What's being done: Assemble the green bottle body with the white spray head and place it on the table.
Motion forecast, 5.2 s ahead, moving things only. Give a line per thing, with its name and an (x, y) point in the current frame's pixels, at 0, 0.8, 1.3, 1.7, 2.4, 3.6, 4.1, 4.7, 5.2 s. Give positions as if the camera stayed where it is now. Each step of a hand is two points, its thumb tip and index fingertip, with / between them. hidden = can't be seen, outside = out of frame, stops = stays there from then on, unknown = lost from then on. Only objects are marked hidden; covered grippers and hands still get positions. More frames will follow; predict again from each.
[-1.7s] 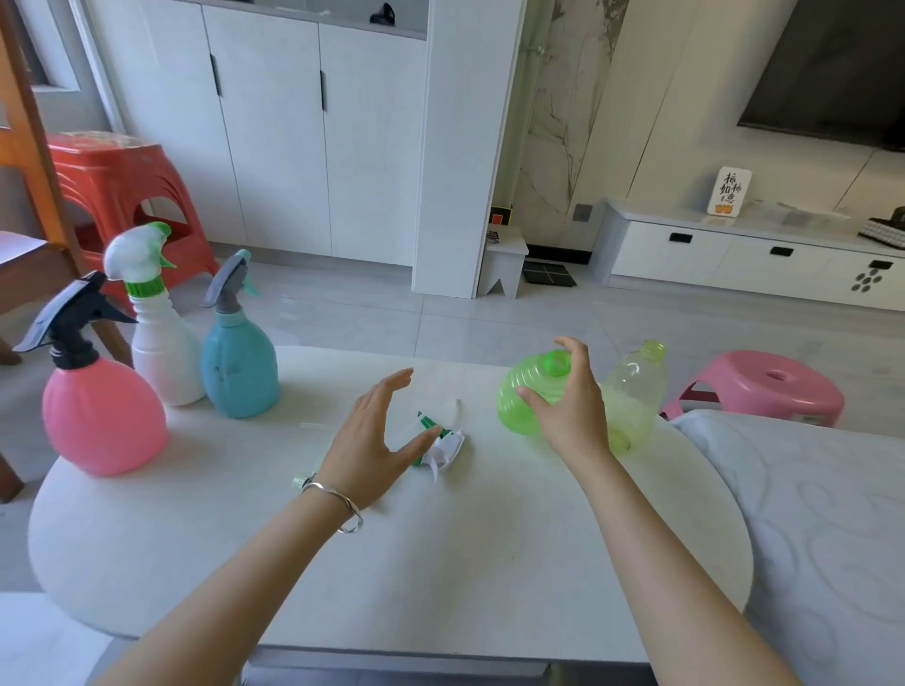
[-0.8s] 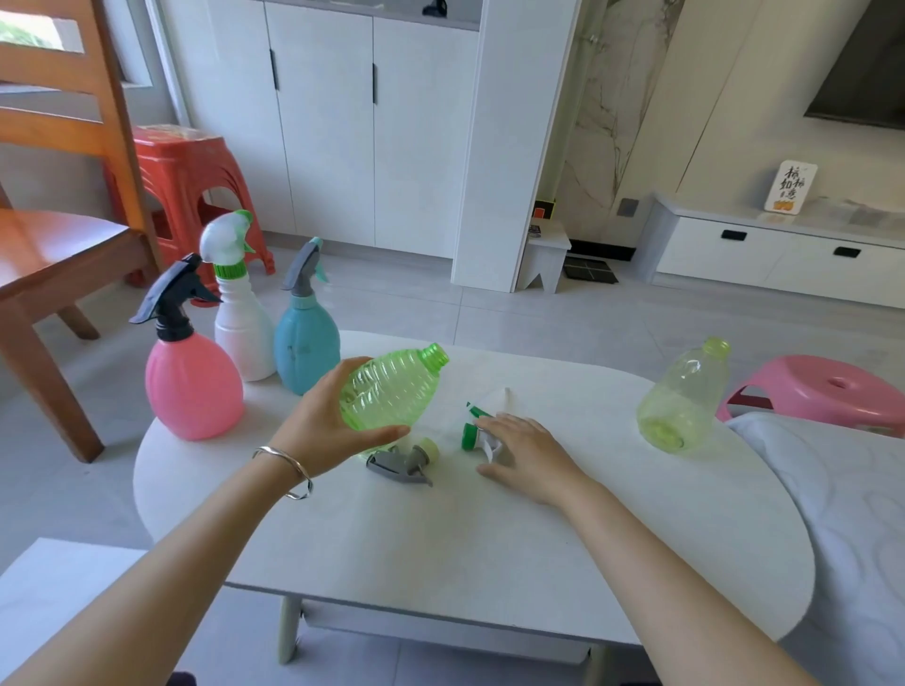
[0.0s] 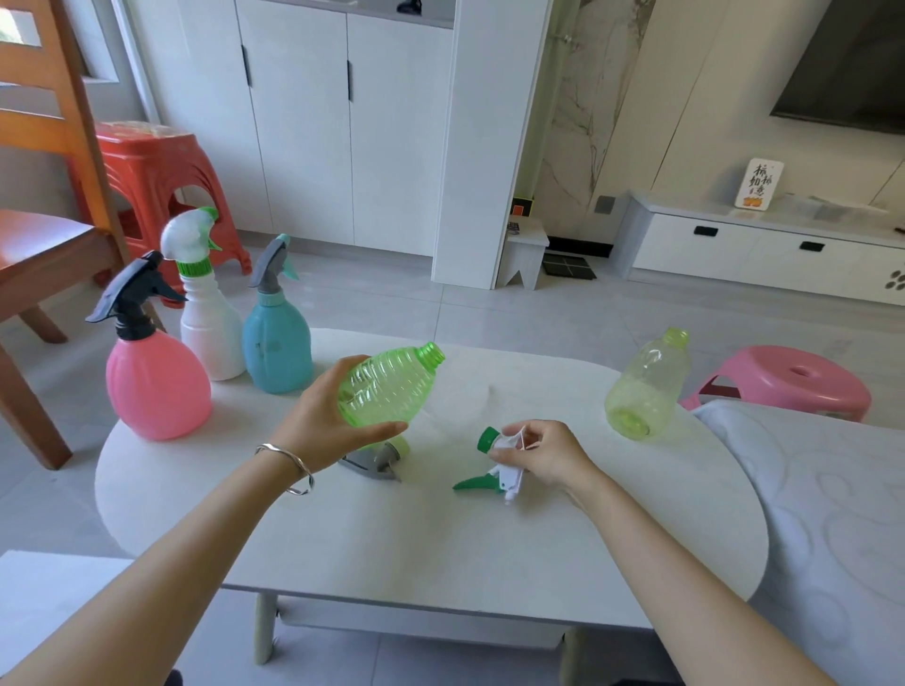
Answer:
green ribbed bottle body: (387, 388) (415, 394) (435, 417) (425, 403) (398, 382) (387, 394) (375, 401) (379, 391) (411, 399)
white spray head with green trigger: (505, 461) (617, 412) (577, 410) (533, 401) (505, 391) (491, 418) (481, 422) (458, 311) (473, 300)
left hand: (402, 427)/(372, 359) (427, 431)/(390, 371) (433, 458)/(425, 376) (423, 389)/(413, 382) (388, 424)/(380, 365) (376, 406)/(373, 353) (365, 396)/(361, 363) (349, 362)/(403, 416) (421, 437)/(392, 350)
right hand: (490, 456)/(499, 439) (607, 390)/(611, 407) (561, 390)/(553, 387) (499, 404)/(509, 383) (472, 385)/(473, 374) (457, 381)/(451, 407) (440, 388)/(443, 410) (457, 366)/(432, 336) (454, 341)/(446, 334)

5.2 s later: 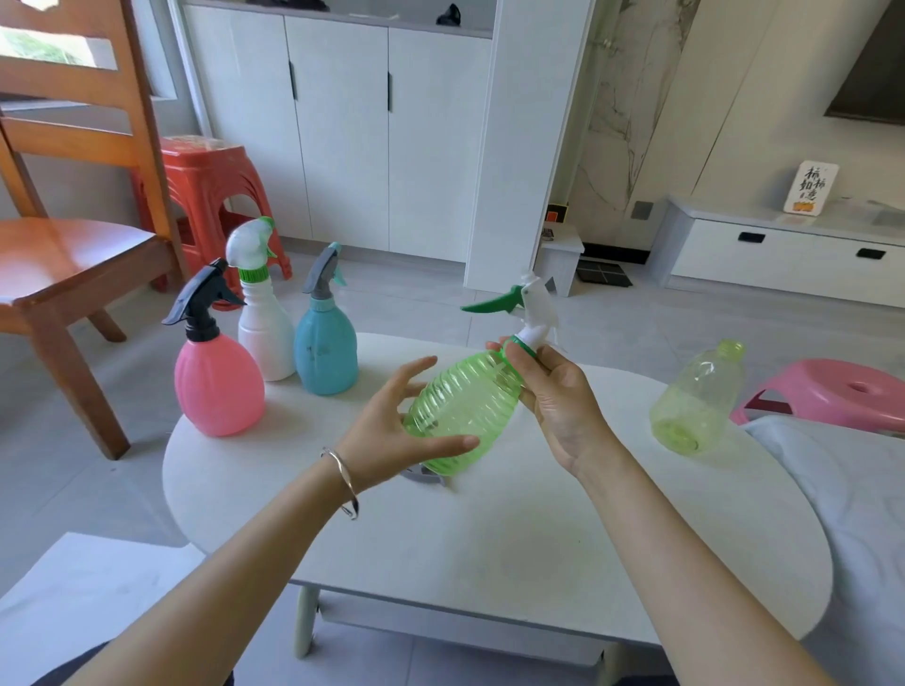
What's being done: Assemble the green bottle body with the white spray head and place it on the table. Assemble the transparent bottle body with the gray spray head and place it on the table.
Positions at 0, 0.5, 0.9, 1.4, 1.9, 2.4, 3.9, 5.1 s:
green ribbed bottle body: (465, 406) (416, 405) (318, 382) (294, 387) (285, 398) stops
white spray head with green trigger: (529, 310) (466, 297) (360, 255) (324, 306) (298, 321) (300, 319) (283, 318) (283, 318)
transparent yellowish bottle body: (697, 402) (697, 402) (697, 402) (697, 402) (697, 402) (697, 402) (682, 399) (373, 376)
gray spray head: (423, 474) (423, 474) (423, 474) (423, 474) (423, 474) (423, 474) (423, 474) (422, 443)
left hand: (474, 444)/(442, 357) (432, 434)/(418, 380) (293, 390)/(335, 366) (209, 380)/(143, 336) (234, 399)/(188, 354) (236, 396)/(186, 353) (554, 451)/(534, 390) (384, 427)/(354, 348)
right hand: (508, 350)/(498, 342) (455, 340)/(445, 329) (339, 373)/(339, 331) (264, 407)/(316, 347) (259, 419)/(307, 362) (267, 420)/(311, 357) (670, 394)/(717, 375) (437, 457)/(429, 433)

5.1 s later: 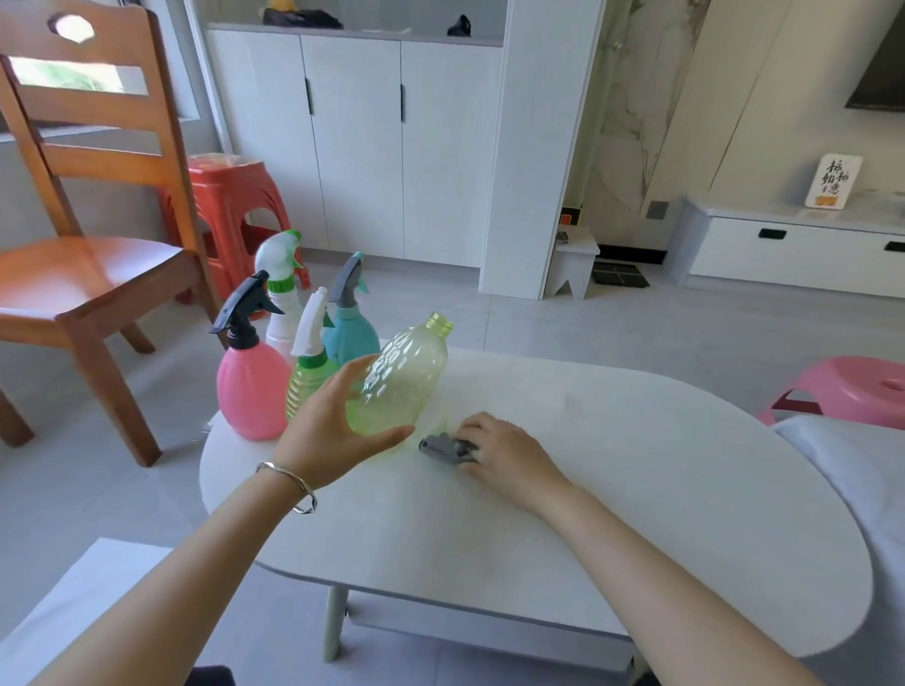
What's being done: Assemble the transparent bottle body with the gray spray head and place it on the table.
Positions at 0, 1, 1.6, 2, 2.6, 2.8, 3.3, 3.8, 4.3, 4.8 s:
transparent yellowish bottle body: (397, 382) (456, 407) (486, 405) (500, 428) (495, 444) (496, 448) (494, 443) (495, 444) (496, 444) (511, 415)
gray spray head: (447, 447) (687, 272) (593, 315) (553, 329) (508, 345) (511, 345) (508, 346) (507, 346) (509, 349) (543, 314)
left hand: (412, 431)/(380, 354) (469, 445)/(435, 382) (491, 452)/(477, 373) (513, 474)/(495, 393) (510, 492)/(492, 406) (480, 346)/(468, 308) (524, 332)/(512, 328) (524, 330)/(517, 330) (521, 331)/(512, 316) (533, 455)/(498, 385)
right hand: (462, 461)/(453, 437) (697, 295)/(678, 287) (584, 330)/(569, 328) (534, 365)/(532, 349) (499, 389)/(497, 373) (504, 389)/(500, 379) (495, 385)/(497, 364) (496, 382)/(495, 364) (497, 381)/(498, 367) (528, 354)/(538, 342)

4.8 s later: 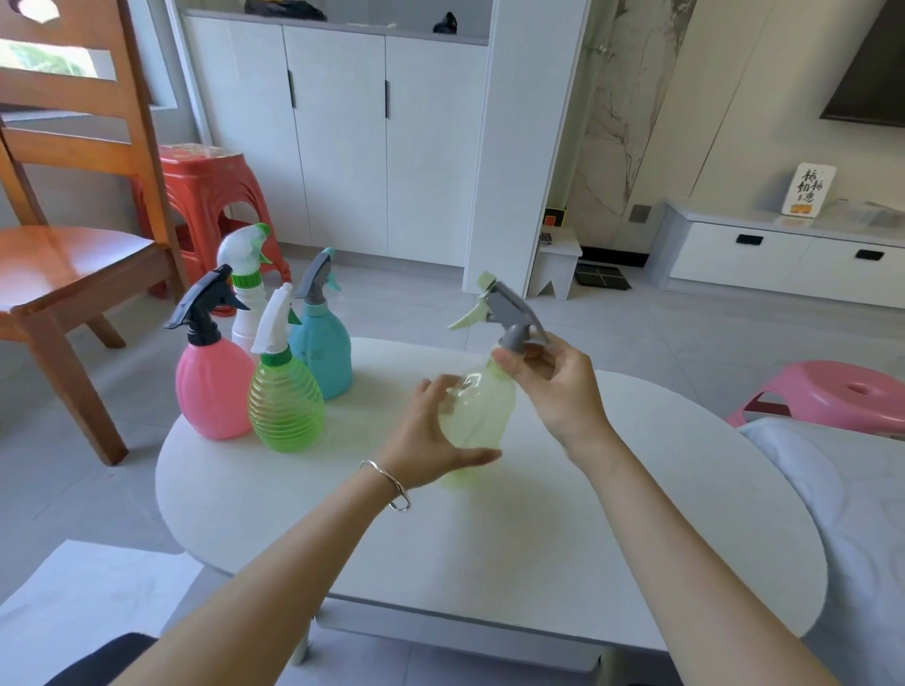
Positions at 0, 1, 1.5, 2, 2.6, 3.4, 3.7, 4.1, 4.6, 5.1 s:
transparent yellowish bottle body: (475, 416) (471, 410) (465, 447) (457, 456) (456, 459) (457, 456) (456, 456) (468, 424) (453, 418) (268, 395)
gray spray head: (509, 314) (539, 290) (487, 347) (474, 349) (477, 351) (475, 351) (473, 350) (540, 322) (535, 301) (319, 232)
left hand: (498, 456)/(466, 385) (509, 426)/(482, 366) (499, 474)/(480, 401) (487, 340)/(488, 318) (488, 342)/(494, 323) (488, 342)/(492, 324) (491, 340)/(494, 324) (490, 445)/(477, 401) (475, 436)/(462, 390) (303, 410)/(273, 336)
right hand: (492, 354)/(502, 342) (522, 324)/(509, 317) (471, 390)/(484, 382) (459, 397)/(470, 385) (442, 398)/(461, 392) (461, 408)/(451, 384) (463, 402)/(455, 372) (516, 346)/(510, 338) (502, 324)/(495, 319) (270, 294)/(287, 266)

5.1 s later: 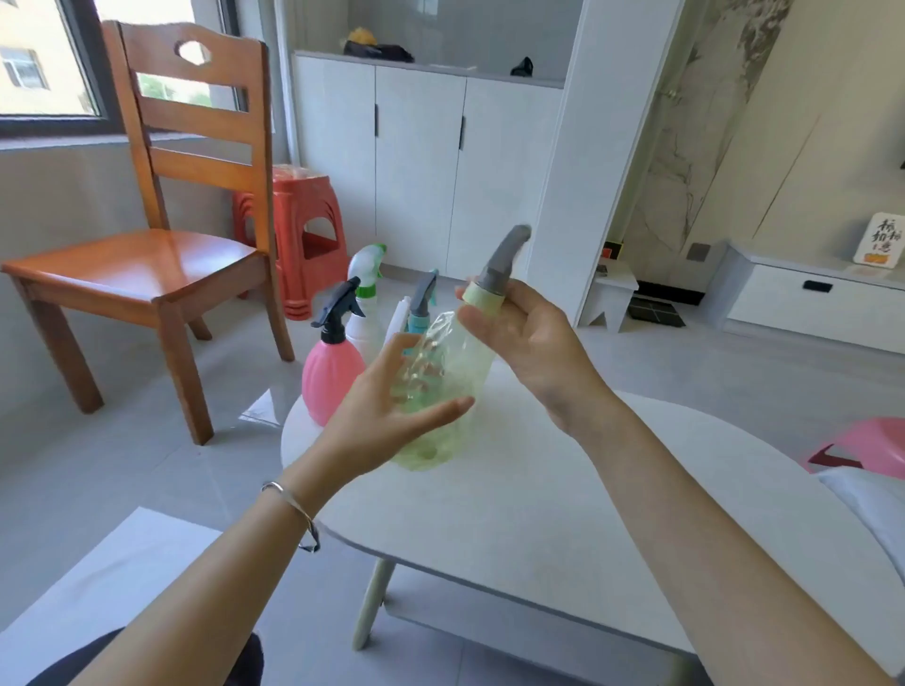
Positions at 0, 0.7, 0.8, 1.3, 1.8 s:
transparent yellowish bottle body: (443, 388) (321, 426) (324, 430) (333, 425) (335, 421)
gray spray head: (499, 263) (326, 330) (332, 337) (343, 336) (345, 333)
left hand: (473, 402)/(443, 341) (341, 446)/(326, 391) (341, 452)/(321, 397) (359, 445)/(322, 400) (358, 440)/(323, 394)
right hand: (461, 308)/(463, 286) (323, 426)/(342, 387) (324, 430)/(346, 393) (338, 427)/(355, 389) (348, 424)/(362, 391)

